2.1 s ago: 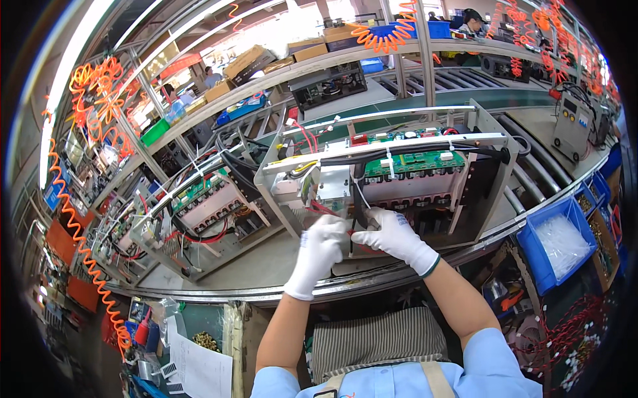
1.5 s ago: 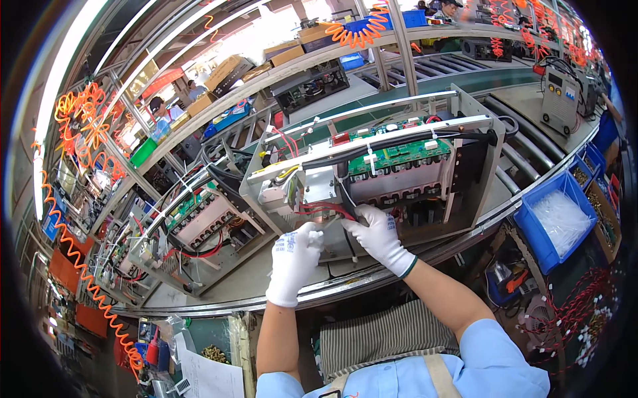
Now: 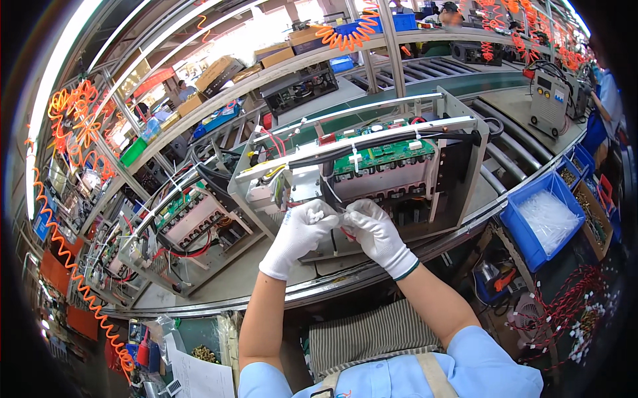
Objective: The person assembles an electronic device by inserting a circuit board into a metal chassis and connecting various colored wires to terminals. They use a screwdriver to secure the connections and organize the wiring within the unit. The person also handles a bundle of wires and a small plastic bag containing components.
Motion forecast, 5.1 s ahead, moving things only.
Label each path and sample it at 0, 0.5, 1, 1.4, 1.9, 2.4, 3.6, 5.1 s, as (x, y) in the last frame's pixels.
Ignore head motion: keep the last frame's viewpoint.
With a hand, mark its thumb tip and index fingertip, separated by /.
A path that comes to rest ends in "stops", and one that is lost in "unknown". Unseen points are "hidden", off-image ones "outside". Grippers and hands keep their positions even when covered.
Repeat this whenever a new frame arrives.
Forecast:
white cable tie: (340, 215) (333, 219) (331, 223) (337, 230) (339, 237) stops
left hand: (338, 218)/(335, 221) (335, 221)/(331, 215) (317, 234)/(316, 224) (325, 230)/(324, 219) (365, 282)/(368, 279) (324, 270)/(327, 260) (333, 252)/(331, 242) (346, 234)/(347, 231)
right hand: (352, 215)/(352, 209) (344, 222)/(344, 220) (354, 226)/(354, 215) (340, 223)/(347, 217) (365, 281)/(361, 270) (393, 248)/(387, 245) (353, 230)/(358, 224) (361, 232)/(358, 223)

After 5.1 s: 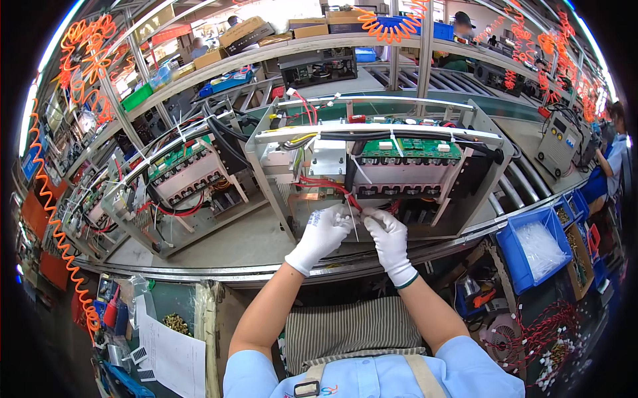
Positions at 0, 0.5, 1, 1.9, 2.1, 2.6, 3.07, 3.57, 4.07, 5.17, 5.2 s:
left hand: (350, 220)/(351, 218) (346, 222)/(348, 214) (341, 222)/(344, 214) (347, 218)/(343, 215) (357, 215)/(355, 218) (362, 213)/(359, 209) (369, 231)/(369, 216) (371, 224)/(370, 217) (350, 220)/(351, 219) (350, 291)/(354, 286) (341, 285)/(344, 279)
right hand: (364, 221)/(363, 212) (359, 222)/(359, 213) (361, 218)/(362, 211) (358, 219)/(359, 212) (372, 219)/(370, 213) (377, 209)/(373, 203) (379, 219)/(387, 193) (377, 218)/(372, 209) (372, 213)/(373, 202) (374, 291)/(377, 272) (390, 279)/(396, 257)

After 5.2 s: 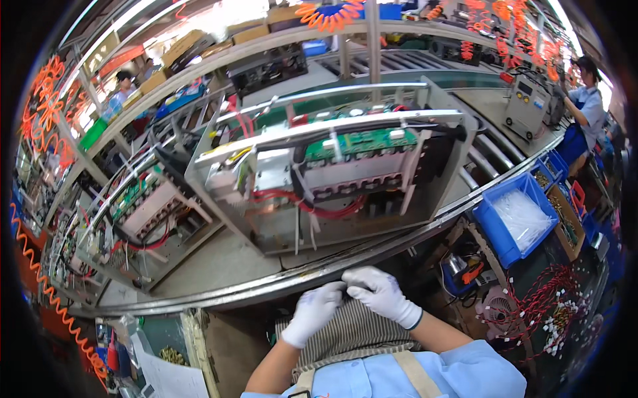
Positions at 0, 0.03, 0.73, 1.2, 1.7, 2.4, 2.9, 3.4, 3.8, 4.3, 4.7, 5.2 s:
grey metal chassis with green circuit board: (334, 167) (334, 167) (344, 153) (331, 155) (296, 150) (393, 139) (393, 127) (390, 133) (360, 151) (360, 156) stops
black cable with white connector: hidden hidden hidden hidden hidden (320, 163) (320, 163) (320, 163) (320, 163) (343, 247) (383, 265) (253, 176)
left hand: (329, 295)/(333, 289) (318, 291)/(321, 284) (278, 232)/(271, 223) (237, 176)/(250, 177) (215, 205)/(227, 202) (404, 225)/(405, 218) (302, 122)/(295, 119) (293, 108)/(287, 106) (256, 178)/(247, 190) (326, 251)/(326, 238) (346, 286)/(357, 259) (248, 238)/(251, 224)
right hand: (352, 293)/(352, 273) (365, 278)/(368, 256) (440, 123)/(449, 118) (286, 246)/(302, 212) (298, 259)/(304, 225) (461, 186)/(467, 175) (467, 172)/(482, 162) (458, 183)/(471, 177) (458, 167)/(459, 166) (364, 226)/(378, 215) (419, 176)/(413, 179) (349, 103)/(339, 93)

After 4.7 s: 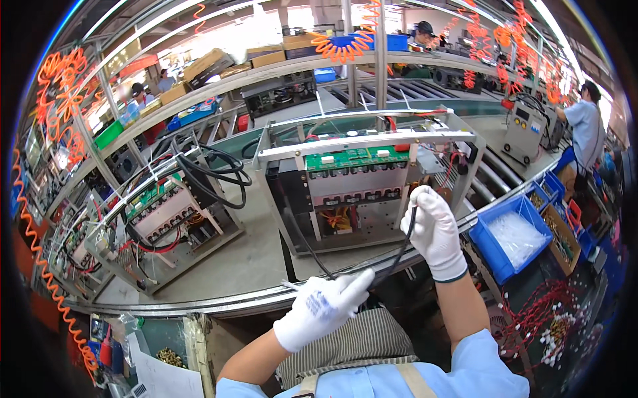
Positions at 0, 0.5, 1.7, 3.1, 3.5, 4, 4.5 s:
black cable with white connector: (384, 274) (272, 190) hidden (400, 150) stops
bundle of multicolored wires with white connectors: hidden hidden hidden (570, 334) (568, 333) (569, 329) (569, 320)
left hand: (350, 294)/(361, 268) (263, 246)/(265, 234) (288, 196)/(289, 180) (255, 129)/(250, 119) (250, 130)/(248, 121) (254, 130)/(249, 121) (243, 135)/(244, 122)
right hand: (417, 195)/(411, 198) (360, 131)/(352, 123) (471, 91)/(469, 92) (571, 332)/(571, 337) (573, 330)/(573, 336) (575, 321)/(577, 327) (566, 320)/(569, 322)

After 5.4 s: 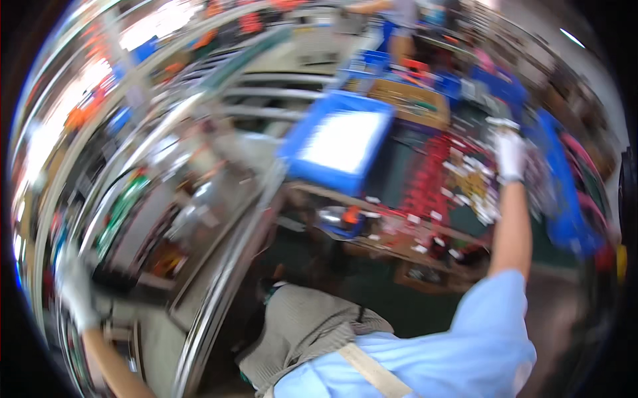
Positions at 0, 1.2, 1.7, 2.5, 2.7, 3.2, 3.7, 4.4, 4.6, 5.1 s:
bundle of multicolored wires with white connectors: (503, 127) (98, 350) (96, 387) (84, 375) (92, 390) outside hidden hidden hidden hidden
short multicolored wire harness: hidden hidden hidden (78, 365) hidden (58, 307) (62, 311) hidden hidden hidden
left hand: (75, 260)/(68, 240) (90, 347)/(92, 337) (93, 389)/(95, 385) (83, 375)/(82, 369) (89, 383)/(84, 376) (104, 392)/(103, 385) unknown
right hand: (499, 134)/(502, 136) (92, 353)/(100, 359) (95, 384)/(94, 384) (79, 371)/(81, 368) unknown

